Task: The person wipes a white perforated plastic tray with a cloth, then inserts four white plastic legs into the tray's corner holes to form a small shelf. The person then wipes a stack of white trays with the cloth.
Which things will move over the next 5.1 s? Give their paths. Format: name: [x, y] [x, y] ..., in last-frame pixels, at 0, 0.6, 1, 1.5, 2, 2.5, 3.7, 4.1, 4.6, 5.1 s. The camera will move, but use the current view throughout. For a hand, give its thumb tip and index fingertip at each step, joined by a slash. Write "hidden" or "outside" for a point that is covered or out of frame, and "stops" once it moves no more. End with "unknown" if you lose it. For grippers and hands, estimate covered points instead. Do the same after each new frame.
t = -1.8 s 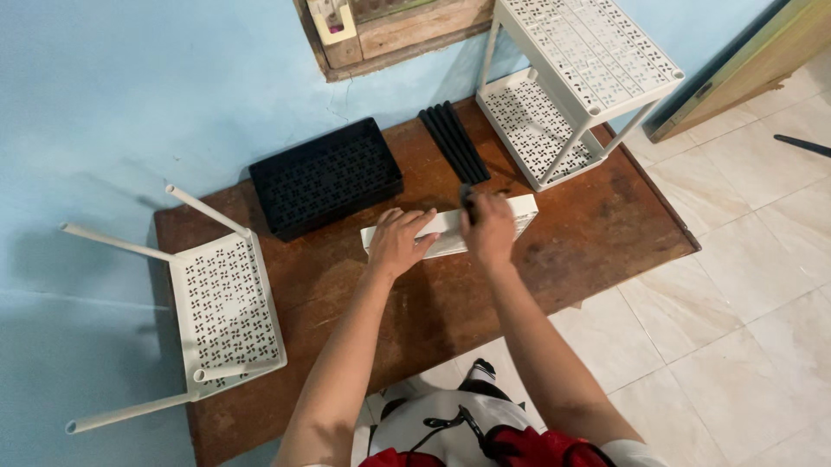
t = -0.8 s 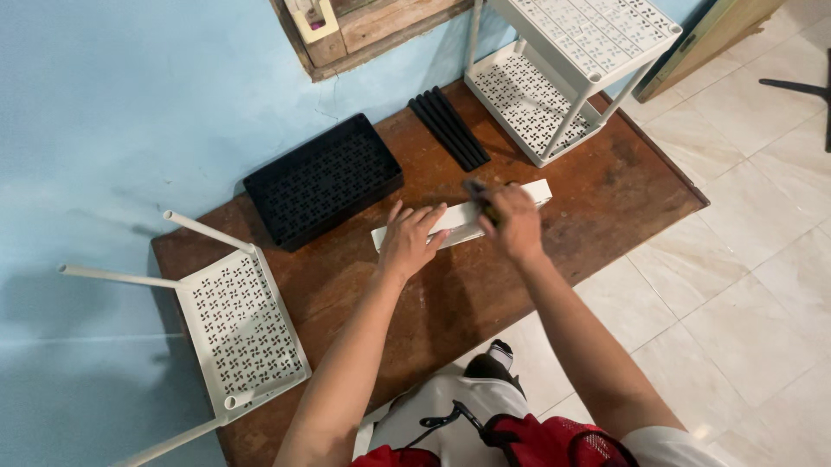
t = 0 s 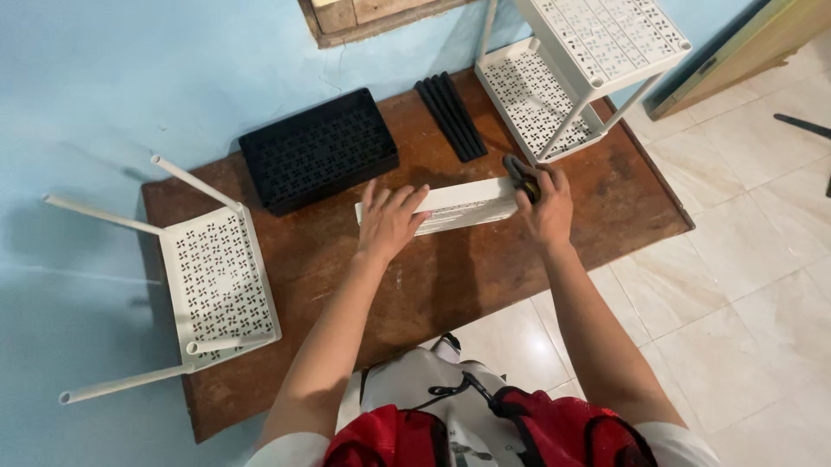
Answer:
white perforated plastic tray: [448, 209] [448, 217] [452, 212] [451, 214] [450, 216] [459, 212] [444, 216] [465, 213] [444, 213] [463, 218]
dark gray and yellow cloth: [522, 178] [466, 206] [433, 198] [520, 183] [461, 203] [440, 198] [489, 190] [429, 207] [505, 186] [394, 221]
left hand: [426, 215]/[424, 187] [425, 223]/[422, 196] [416, 224]/[416, 197] [422, 224]/[415, 195] [423, 227]/[420, 197] [395, 223]/[401, 208] [385, 219]/[385, 212] [393, 219]/[392, 212] [379, 218]/[380, 213] [382, 222]/[384, 213]
right hand: [515, 196]/[525, 170] [467, 219]/[472, 192] [438, 212]/[443, 184] [517, 188]/[522, 176] [461, 218]/[465, 194] [438, 210]/[446, 192] [486, 197]/[499, 184] [424, 217]/[430, 195] [502, 198]/[508, 178] [399, 244]/[395, 212]

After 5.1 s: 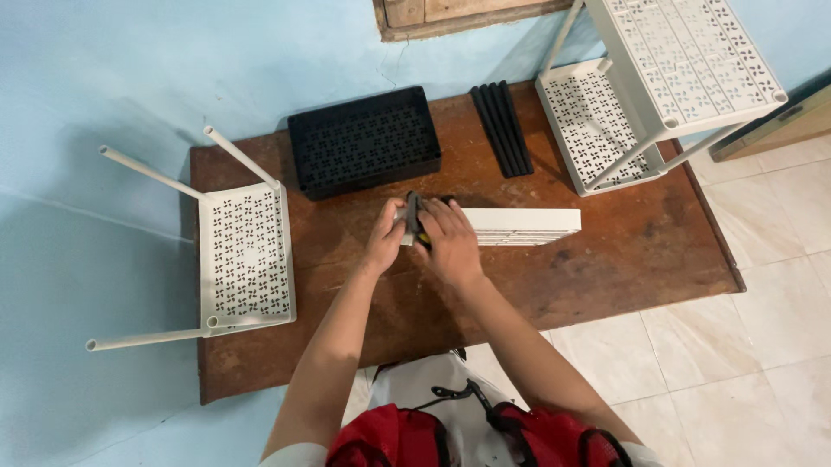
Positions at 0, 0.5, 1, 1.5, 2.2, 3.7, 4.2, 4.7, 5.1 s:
white perforated plastic tray: [488, 226] [473, 221] [491, 219] [486, 215] [467, 216] [496, 174] stops
dark gray and yellow cloth: [417, 219] [550, 202] [427, 216] [453, 208] [542, 196] [518, 229] [540, 199] [563, 169] [510, 222]
left hand: [404, 216]/[407, 206] [403, 210]/[408, 207] [409, 218]/[410, 209] [411, 216]/[412, 209] [407, 222]/[399, 204] [567, 181]/[537, 147] [565, 171]/[548, 139] [556, 168]/[554, 136] [554, 175]/[549, 144]
right hand: [418, 243]/[420, 210] [545, 213]/[560, 202] [432, 239]/[438, 211] [449, 224]/[460, 202] [542, 201]/[549, 186] [545, 200]/[537, 191] [572, 172]/[564, 161] [592, 150]/[590, 132] [541, 189]/[528, 182]

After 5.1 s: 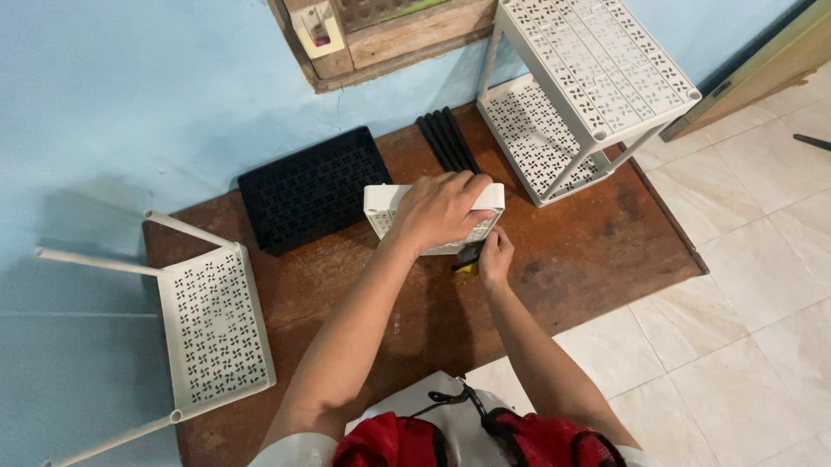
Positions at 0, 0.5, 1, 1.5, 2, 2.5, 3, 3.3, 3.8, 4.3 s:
white perforated plastic tray: [431, 218] [390, 220] [359, 225] [357, 229] [358, 223] [360, 220] [372, 218] [378, 220] [359, 226] [350, 232]
dark gray and yellow cloth: [470, 254] [449, 224] [403, 204] [420, 215] [441, 226] [429, 222] [422, 201] [450, 235] [428, 225] [389, 221]
left hand: [491, 212]/[482, 182] [443, 203]/[429, 172] [395, 204]/[381, 173] [387, 206]/[370, 177] [375, 211]/[361, 179] [389, 201]/[372, 168] [415, 200]/[405, 174] [417, 196]/[403, 167] [382, 203]/[365, 173] [364, 216]/[347, 187]
right hand: [493, 217]/[480, 212] [470, 197]/[465, 186] [421, 187]/[413, 172] [433, 190]/[423, 182] [452, 204]/[449, 198] [446, 199]/[444, 190] [444, 183]/[436, 169] [464, 204]/[461, 197] [439, 202]/[434, 195] [397, 206]/[390, 191]

